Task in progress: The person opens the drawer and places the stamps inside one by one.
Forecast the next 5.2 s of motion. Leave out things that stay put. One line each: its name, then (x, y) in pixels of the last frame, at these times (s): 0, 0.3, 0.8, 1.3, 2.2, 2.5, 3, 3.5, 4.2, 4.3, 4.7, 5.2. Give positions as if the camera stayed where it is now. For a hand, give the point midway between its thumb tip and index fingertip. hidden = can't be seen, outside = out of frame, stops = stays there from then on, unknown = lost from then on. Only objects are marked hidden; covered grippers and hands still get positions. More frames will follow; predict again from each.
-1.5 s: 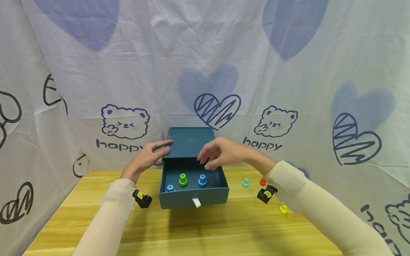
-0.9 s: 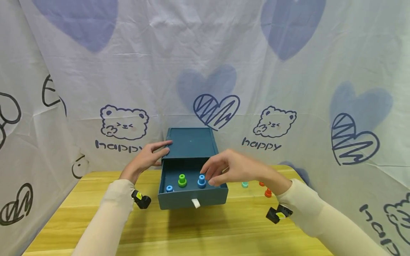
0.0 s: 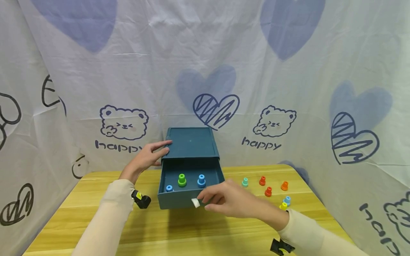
teal drawer with white tab: (192, 195) (191, 194) (191, 194) (190, 189) (190, 182) (190, 179) (190, 174) (190, 169) (189, 167) stops
right hand: (201, 201) (196, 203) (195, 201) (192, 195) (191, 186) (190, 183) (190, 177) (190, 173) (190, 168) (191, 168) (192, 174) (192, 182)

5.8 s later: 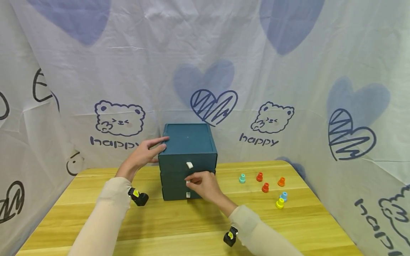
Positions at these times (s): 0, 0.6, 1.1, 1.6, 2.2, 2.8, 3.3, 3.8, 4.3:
teal drawer with white tab: (186, 180) (187, 183) (188, 189) (188, 194) (189, 200) stops
right hand: (185, 179) (186, 183) (186, 191) (186, 201) (188, 214) (187, 216) (188, 216) (188, 216) (200, 215)

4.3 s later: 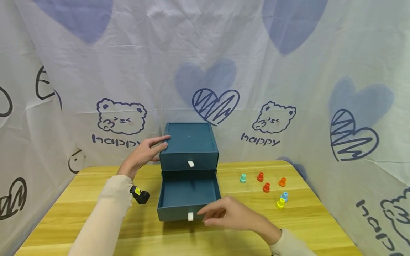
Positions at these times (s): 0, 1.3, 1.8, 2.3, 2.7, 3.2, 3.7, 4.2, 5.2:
mint green stamp: (243, 178) (243, 178) (243, 178) (243, 178) (243, 178) (244, 178) (242, 178) (241, 183) (214, 181)
right hand: (201, 214) (242, 171) (240, 173) (240, 173) (239, 175) (240, 175) (239, 176) (238, 180) (213, 178)

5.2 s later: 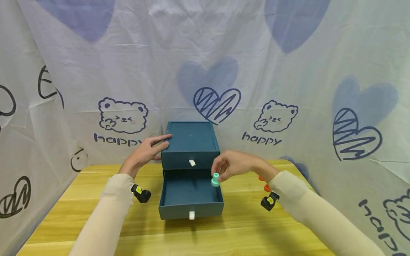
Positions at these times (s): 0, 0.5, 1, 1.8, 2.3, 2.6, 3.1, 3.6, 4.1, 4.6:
mint green stamp: (215, 180) (199, 184) (185, 187) (180, 202) stops
right hand: (214, 177) (198, 181) (185, 184) (179, 188) (190, 180) (206, 174) (237, 171) (257, 179) (261, 178) (261, 181)

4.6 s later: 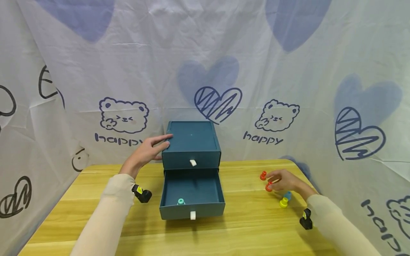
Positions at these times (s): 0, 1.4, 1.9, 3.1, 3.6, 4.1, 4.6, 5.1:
red stamp: (269, 187) (250, 178) (239, 174) (207, 179) (199, 184) (197, 187) stops
right hand: (262, 180) (247, 173) (237, 168) (206, 174) (197, 178) (195, 180) (201, 174) (224, 163)

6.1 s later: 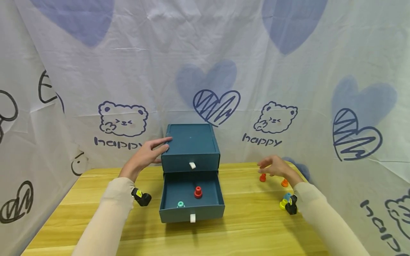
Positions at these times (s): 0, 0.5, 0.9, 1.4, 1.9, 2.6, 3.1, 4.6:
red stamp: (263, 178) (263, 178) (263, 178) (261, 178) (260, 178) (254, 176) (250, 176) (233, 178)
right hand: (254, 167) (258, 171) (259, 175) (257, 175) (256, 176) (250, 173) (247, 173) (231, 175)

